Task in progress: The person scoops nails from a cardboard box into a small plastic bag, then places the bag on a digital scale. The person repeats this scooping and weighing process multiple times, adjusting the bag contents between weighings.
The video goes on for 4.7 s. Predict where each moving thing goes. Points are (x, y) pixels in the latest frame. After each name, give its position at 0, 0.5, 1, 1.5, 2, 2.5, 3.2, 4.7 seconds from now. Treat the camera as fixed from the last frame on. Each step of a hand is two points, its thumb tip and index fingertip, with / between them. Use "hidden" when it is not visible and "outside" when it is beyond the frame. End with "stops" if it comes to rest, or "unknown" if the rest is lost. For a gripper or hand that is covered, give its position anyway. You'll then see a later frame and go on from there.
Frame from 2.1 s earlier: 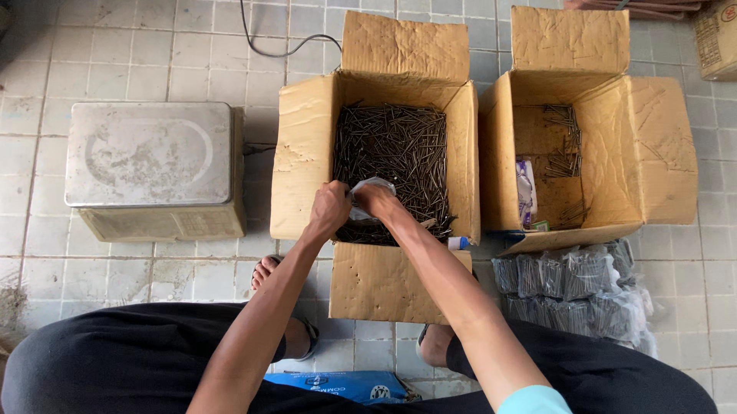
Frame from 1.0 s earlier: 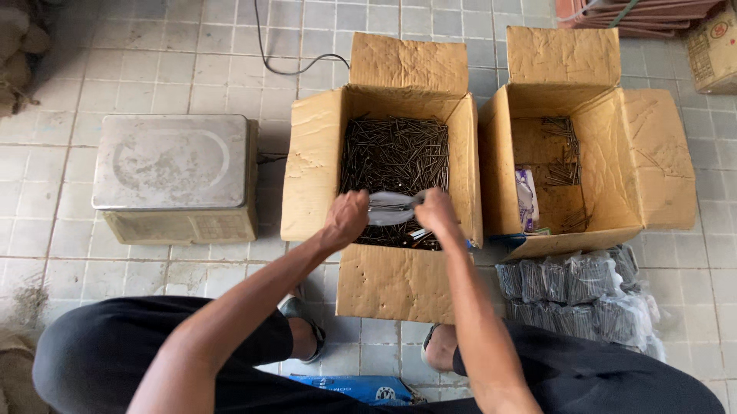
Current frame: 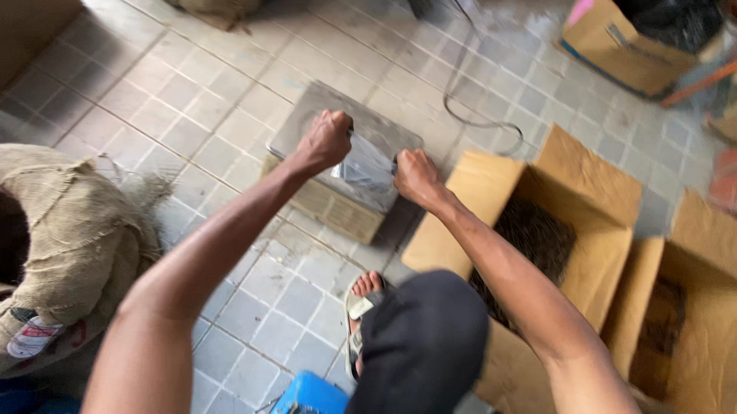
small clear plastic bag of nails: (366, 167) (344, 147) (338, 151) (338, 151) (338, 151) (360, 155) (556, 266) (499, 278)
left hand: (352, 141)/(355, 137) (321, 124)/(322, 125) (294, 130)/(293, 125) (241, 174)/(243, 174) (313, 140)/(303, 133) (351, 131)/(352, 131) (547, 249)/(541, 243) (489, 265)/(488, 260)
right hand: (404, 182)/(405, 179) (373, 159)/(373, 161) (397, 168)/(400, 164) (427, 186)/(433, 178) (374, 164)/(383, 157) (383, 168)/(386, 171) (591, 282)/(586, 278) (544, 284)/(548, 284)

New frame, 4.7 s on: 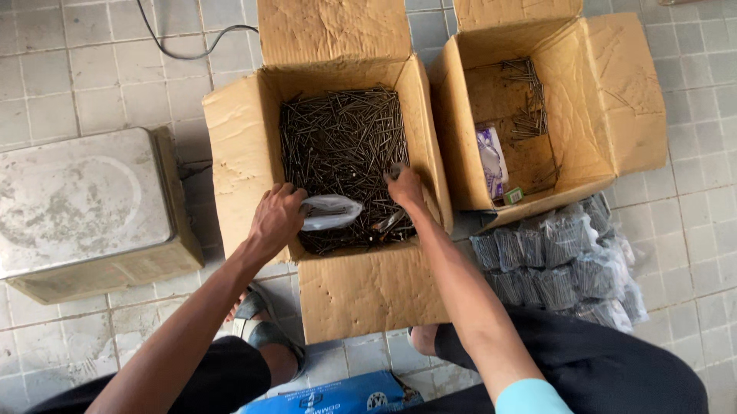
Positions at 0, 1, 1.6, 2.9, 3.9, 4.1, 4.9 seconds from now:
small clear plastic bag of nails: (329, 212) (328, 211) (328, 211) (313, 218) stops
handful of metal nails: hidden hidden (359, 167) (405, 176) (394, 169) (390, 172) (387, 175)
left hand: (306, 211)/(304, 206) (307, 214)/(307, 210) (305, 215)/(307, 212) (390, 211)/(397, 159) (374, 195)/(376, 173) (373, 195)/(373, 179) (374, 190)/(373, 168)
right hand: (381, 177)/(389, 170) (352, 192)/(350, 166) (349, 184)/(345, 169) (387, 183)/(389, 173) (387, 168)/(389, 162) (414, 154)/(391, 162) (423, 160)/(412, 155)

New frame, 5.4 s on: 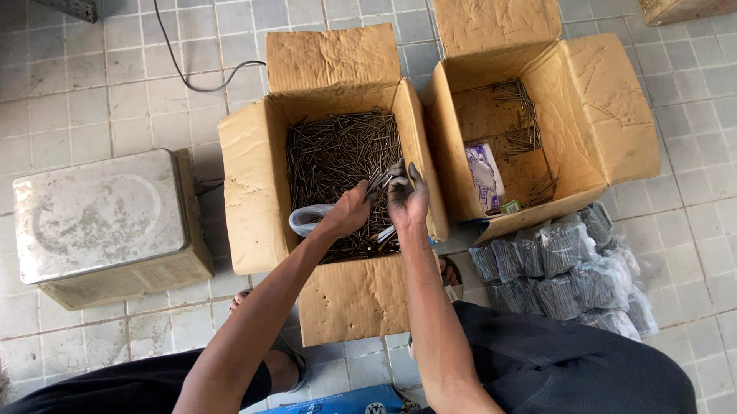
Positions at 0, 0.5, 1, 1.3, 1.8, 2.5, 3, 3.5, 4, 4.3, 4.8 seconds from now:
small clear plastic bag of nails: (310, 220) (310, 220) (310, 220) (310, 220) (310, 220) (310, 220) (310, 220) (326, 221) (316, 222) (312, 217) (327, 220)
handful of metal nails: (381, 182) (373, 181) (380, 188) (369, 192) (363, 175) (373, 169) (361, 179) (360, 189) (318, 200) (316, 215) hidden
left hand: (376, 197)/(369, 184) (377, 202)/(373, 180) (374, 192)/(375, 178) (360, 180)/(369, 192) (358, 173)/(367, 184) (351, 166)/(360, 176) (347, 158)/(355, 169) (319, 204)/(320, 194) (301, 207)/(310, 204) (306, 214)/(309, 198) (306, 224)/(309, 205)
right hand: (410, 167)/(404, 163) (377, 172)/(370, 175) (391, 170)/(386, 169) (381, 164)/(373, 170) (336, 181)/(346, 172) (355, 167)/(367, 144) (358, 165)/(352, 171) (352, 191)/(353, 183) (320, 215)/(319, 189) (322, 231)/(313, 225) (321, 224)/(322, 219)

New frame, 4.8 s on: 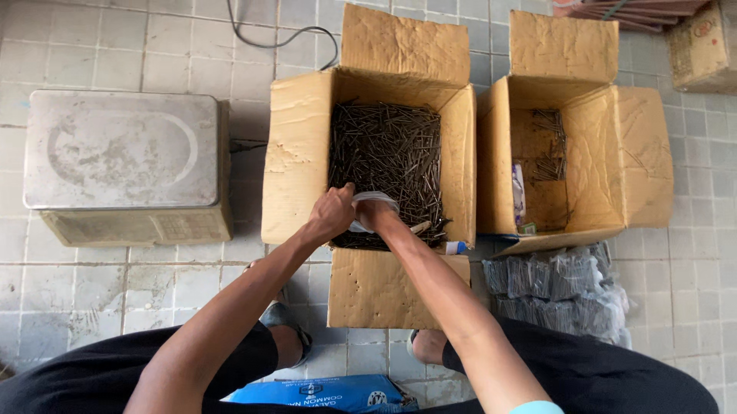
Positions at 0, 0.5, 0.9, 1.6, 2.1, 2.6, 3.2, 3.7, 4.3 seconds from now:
small clear plastic bag of nails: (371, 209) (381, 207) (390, 199) (406, 195) (416, 195) (419, 198) (435, 193) (440, 205) (600, 245)
handful of metal nails: hidden hidden hidden hidden hidden hidden (425, 192) (439, 176) (430, 174)
left hand: (348, 208)/(352, 190) (349, 206)/(360, 188) (354, 207)/(365, 197) (366, 211)/(375, 198) (367, 213)/(375, 198) (368, 215)/(375, 198) (385, 218)/(387, 200) (389, 208)/(389, 191) (410, 156)/(416, 175)
right hand: (356, 211)/(356, 206) (402, 204)/(396, 198) (415, 213)/(431, 198) (413, 212)/(420, 199) (407, 208)/(419, 198) (415, 210)/(418, 208) (415, 209)/(417, 213) (434, 184)/(439, 185) (433, 172)/(427, 174)

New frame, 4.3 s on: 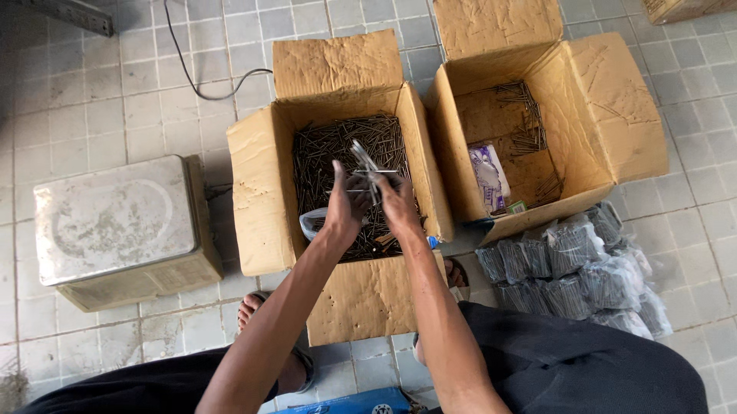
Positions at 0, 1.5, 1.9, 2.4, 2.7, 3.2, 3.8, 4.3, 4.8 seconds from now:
handful of metal nails: (368, 178) (354, 188) (356, 185) (358, 178) (358, 182) (355, 184) (379, 159) (362, 167) (364, 173)
left hand: (335, 166)/(361, 182) (356, 160)/(340, 163) (361, 184)/(356, 165) (369, 187)/(353, 151) (350, 153)/(356, 152) (349, 143)/(343, 150) (352, 176)/(370, 181) (345, 163)/(356, 170) (345, 155)/(348, 165)
right hand: (371, 175)/(369, 178) (346, 197)/(349, 193) (359, 190)/(356, 188) (359, 181)/(353, 190) (356, 185)/(351, 186) (363, 180)/(355, 187) (377, 168)/(371, 166) (348, 177)/(352, 160) (351, 175)/(345, 171)

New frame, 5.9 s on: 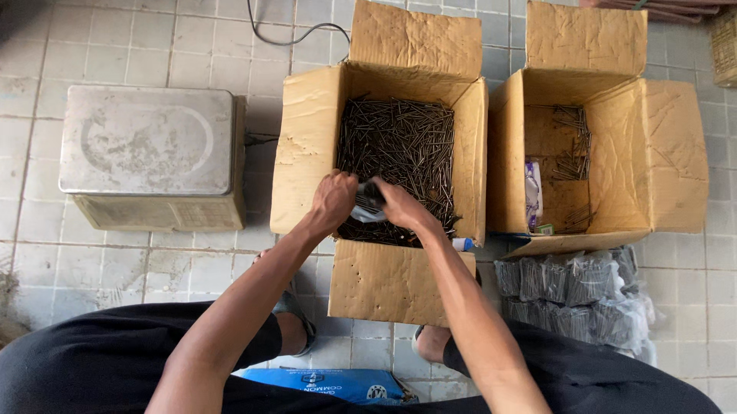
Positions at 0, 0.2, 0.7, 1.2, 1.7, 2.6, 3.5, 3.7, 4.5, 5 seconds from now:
small clear plastic bag of nails: (367, 205) (365, 200) (370, 200) (379, 203) (391, 202) (101, 184) (94, 166) (94, 166) (94, 166) (133, 159)
left hand: (350, 194)/(355, 188) (349, 191)/(356, 187) (358, 194)/(361, 190) (354, 199)/(358, 190) (361, 191)/(361, 200) (79, 149)/(86, 136) (35, 176)/(49, 162) (28, 214)/(25, 196) (35, 218)/(37, 203) (101, 151)/(94, 133)
right hand: (380, 214)/(368, 191) (378, 212)/(364, 198) (350, 195)/(355, 201) (391, 211)/(397, 196) (422, 209)/(425, 206) (184, 165)/(203, 165) (157, 154)/(185, 150) (197, 152)/(216, 151) (199, 167)/(216, 165) (159, 161)/(179, 151)

